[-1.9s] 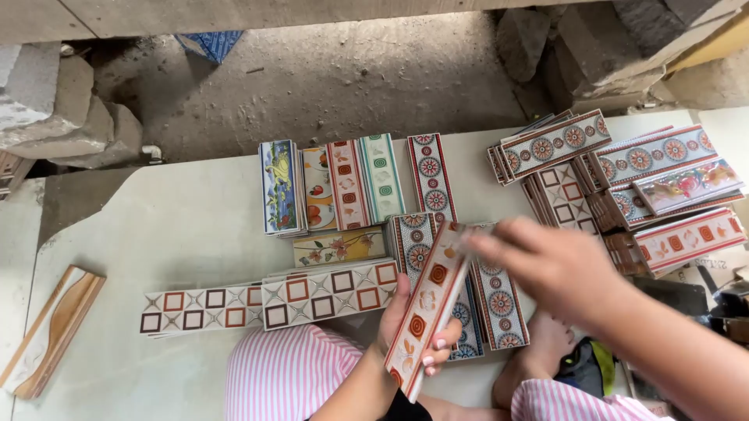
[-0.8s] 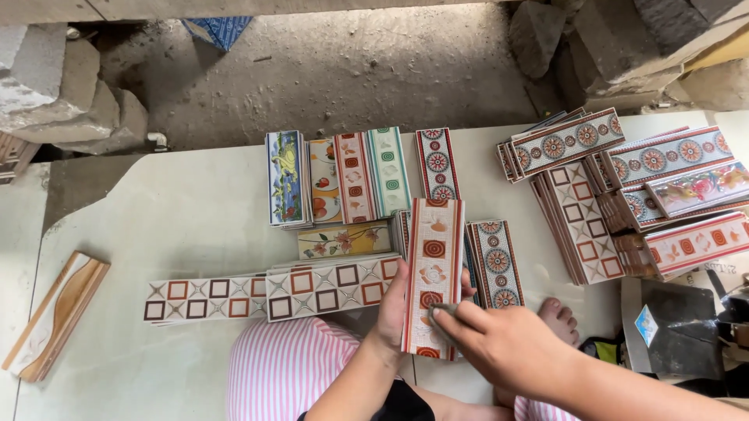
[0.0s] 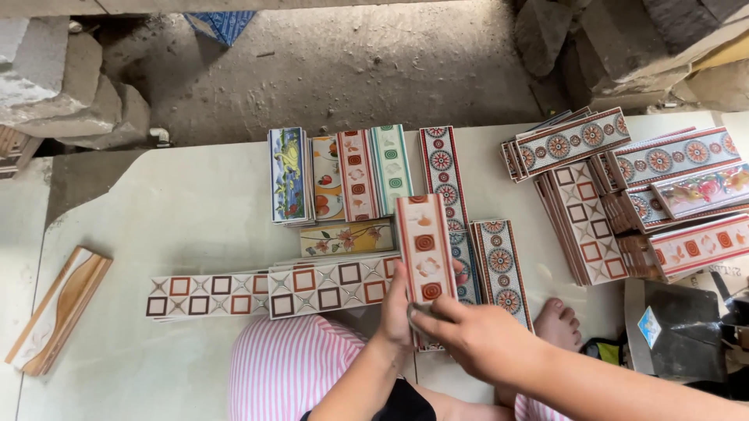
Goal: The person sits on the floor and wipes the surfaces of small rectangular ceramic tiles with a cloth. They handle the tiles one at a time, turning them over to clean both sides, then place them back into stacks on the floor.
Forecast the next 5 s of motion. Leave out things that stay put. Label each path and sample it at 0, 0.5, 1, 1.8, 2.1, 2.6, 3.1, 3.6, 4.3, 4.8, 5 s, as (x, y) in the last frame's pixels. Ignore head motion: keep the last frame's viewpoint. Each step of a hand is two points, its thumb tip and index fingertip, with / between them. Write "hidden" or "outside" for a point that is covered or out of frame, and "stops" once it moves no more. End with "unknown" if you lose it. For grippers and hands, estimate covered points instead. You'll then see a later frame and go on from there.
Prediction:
red-bordered tile with orange motifs: (427, 267) (377, 234) (354, 172) (351, 170) (354, 172) (356, 173) stops
red-bordered tile with orange motifs: (702, 246) (702, 246) (702, 246) (702, 246) (702, 246) (702, 246) (702, 246) (702, 246) outside (603, 296) (489, 296)
gray-green cloth: (421, 313) (451, 337) (388, 254) (361, 255) (364, 255) (363, 255) (369, 254) (575, 253) hidden hidden hidden
left hand: (396, 261)/(447, 254) (346, 226)/(394, 216) (378, 209)/(343, 191) (348, 214)/(332, 187) (348, 217)/(336, 188) (350, 221)/(339, 191) (350, 220)/(341, 193) (417, 233)/(408, 197) (504, 311)/(510, 281) (459, 277)/(534, 286) (422, 272)/(487, 279)
right hand: (452, 342)/(414, 317) (403, 290)/(391, 277) (354, 216)/(359, 206) (365, 207)/(375, 204) (367, 209)/(377, 207) (363, 208)/(378, 208) (365, 211)/(378, 209) (543, 200)/(537, 216) (668, 266)/(693, 240) (539, 339)/(519, 300) (504, 349)/(466, 316)

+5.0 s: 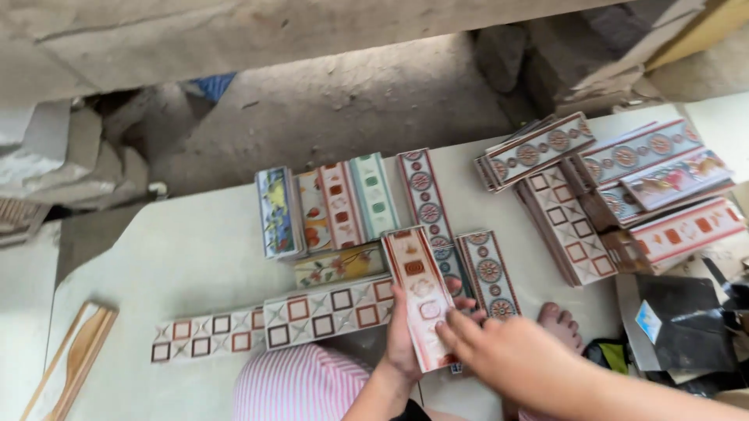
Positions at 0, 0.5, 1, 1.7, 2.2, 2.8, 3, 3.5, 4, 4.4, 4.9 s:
red-bordered tile with orange motifs: (421, 297) (390, 283) (426, 303) (451, 325) (462, 330) (453, 323) (451, 326) (440, 317) (421, 304) (407, 296) (423, 300)
gray-green cloth: hidden (427, 292) (436, 285) (447, 287) (457, 274) (469, 259) (472, 254) (481, 252) (441, 267) hidden hidden
left hand: (395, 287)/(457, 287) (370, 277)/(438, 267) (401, 292)/(461, 281) (423, 302)/(489, 344) (425, 310)/(487, 353) (428, 304)/(485, 353) (425, 303)/(496, 318) (412, 304)/(487, 319) (392, 292)/(459, 283) (382, 285)/(451, 281) (400, 289)/(457, 296)
right hand: (481, 354)/(441, 326) (422, 343)/(395, 321) (453, 305)/(440, 279) (461, 300)/(459, 294) (460, 338)/(430, 312) (470, 316)/(468, 317) (496, 265)/(498, 258) (482, 254)/(495, 246) (446, 304)/(454, 274) (444, 346)/(441, 348) (440, 360)/(435, 359)

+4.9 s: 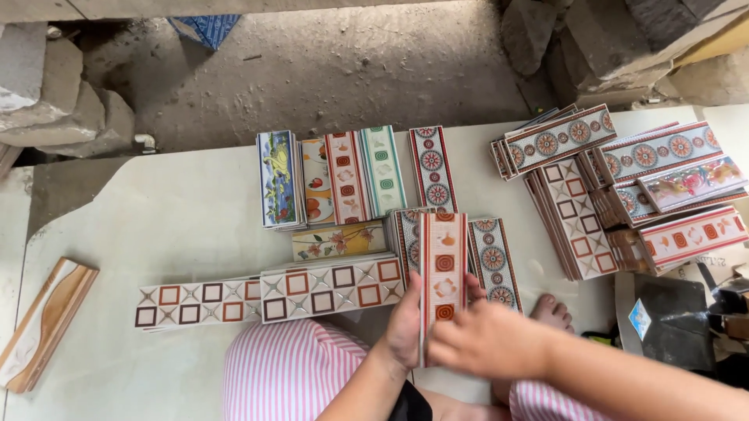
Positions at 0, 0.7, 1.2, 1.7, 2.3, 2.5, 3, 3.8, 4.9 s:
red-bordered tile with orange motifs: (444, 287) (452, 294) (446, 286) (451, 289) (442, 285) (440, 280) (457, 292) (466, 315) (539, 372)
gray-green cloth: hidden (518, 270) (447, 279) (450, 268) (441, 288) (446, 288) (459, 286) (480, 282) outside
left hand: (413, 272)/(471, 283) (431, 279)/(474, 279) (416, 273)/(462, 267) (422, 273)/(468, 279) (411, 267)/(464, 271) (410, 267)/(459, 258) (431, 272)/(473, 281) (448, 282)/(498, 308) (514, 352)/(571, 342)
right hand: (450, 346)/(445, 345) (453, 315)/(453, 312) (456, 287)/(468, 280) (468, 278)/(467, 272) (456, 305)/(454, 299) (446, 351)/(454, 347) (460, 333)/(463, 336) (487, 286)/(494, 277) outside

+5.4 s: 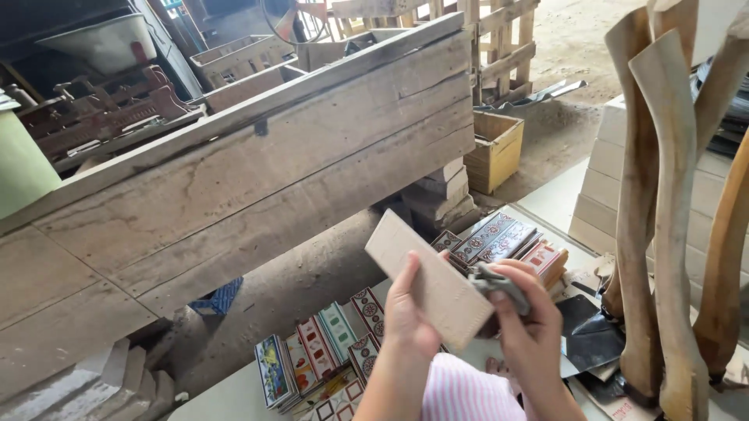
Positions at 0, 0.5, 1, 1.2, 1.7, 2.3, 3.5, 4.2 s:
red-bordered tile with orange motifs: (427, 278) (483, 255) (503, 281) (493, 297) (499, 314) (483, 305) (473, 292) (485, 273)
gray-green cloth: (499, 292) (512, 294) (518, 281) (507, 301) (524, 292) (489, 303) (499, 315) (511, 326)
left hand: (412, 253)/(444, 256) (468, 258)/(505, 266) (479, 267)/(517, 275) (472, 277)/(506, 292) (487, 290)/(505, 313) (473, 270)/(481, 301) (451, 289)/(487, 293) (466, 282)/(495, 282)
right hand: (496, 290)/(489, 271) (511, 294)/(506, 284) (506, 285)/(509, 273) (505, 304)/(501, 298) (515, 286)/(519, 283) (481, 300)/(484, 297) (510, 325)/(490, 315) (514, 335)/(504, 325)

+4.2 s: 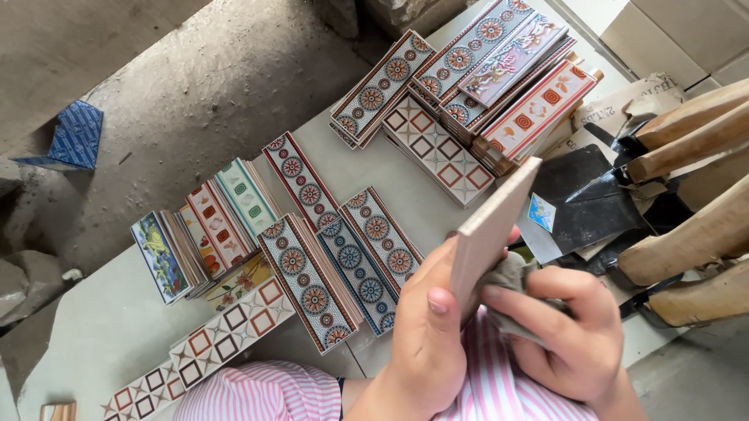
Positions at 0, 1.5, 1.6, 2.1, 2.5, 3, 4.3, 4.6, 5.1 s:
red-bordered tile with orange motifs: (491, 237) (421, 253) (420, 253) (449, 246) (438, 253) (378, 232) (323, 250) (313, 257) (307, 272)
gray-green cloth: (510, 292) (463, 273) (465, 273) (464, 272) (448, 192) (423, 308) (424, 288) (413, 291) (439, 293)
left hand: (438, 295)/(508, 241) (380, 246)/(442, 219) (380, 246)/(443, 219) (406, 248)/(458, 205) (400, 236)/(432, 184) (336, 208)/(394, 206) (270, 254)/(316, 211) (263, 268)/(300, 223) (257, 295)/(291, 239)
right hand: (511, 310)/(496, 291) (474, 292)/(443, 280) (476, 290)/(448, 285) (464, 279)/(445, 259) (442, 190)/(433, 174) (422, 317)/(417, 307) (410, 327)/(420, 319) (410, 325)/(393, 310) (423, 328)/(439, 321)

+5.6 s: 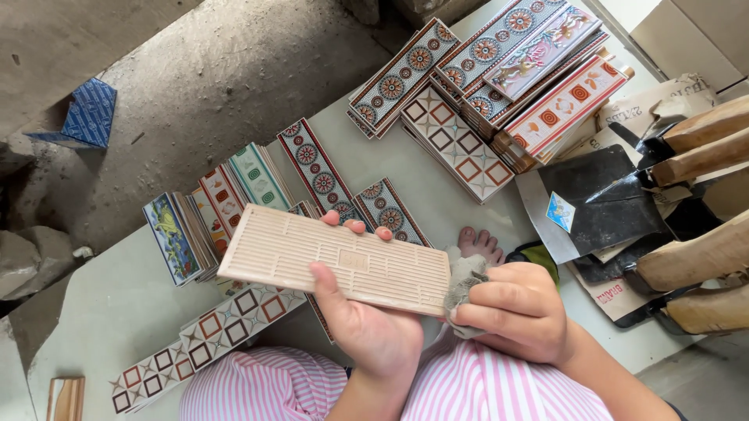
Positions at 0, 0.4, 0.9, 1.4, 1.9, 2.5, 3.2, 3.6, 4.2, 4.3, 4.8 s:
red-bordered tile with orange motifs: (339, 261) (361, 262) (366, 255) (362, 256) (375, 235) (375, 229) (421, 245) (405, 241) (393, 278) (384, 286) (262, 253)
gray-green cloth: (466, 287) (501, 296) (487, 286) (454, 297) (485, 301) (431, 258) (421, 138) (454, 204) (369, 227) (362, 231) (265, 209)
left hand: (314, 268)/(331, 224) (371, 286)/(304, 198) (366, 251)/(328, 225) (361, 239)/(337, 226) (350, 239)/(375, 196) (340, 230)/(399, 196) (395, 239)/(420, 203) (376, 234)/(404, 203) (385, 255)/(416, 253) (375, 268)/(402, 263) (225, 251)/(272, 231)
right hand: (458, 327)/(455, 314) (471, 317)/(495, 301) (483, 303)/(479, 268) (445, 318)/(436, 292) (453, 325)/(476, 297) (436, 323)/(413, 243) (416, 165)/(417, 95) (458, 251)/(439, 169) (365, 274)/(352, 205) (360, 273)/(345, 204) (257, 215)/(282, 203)

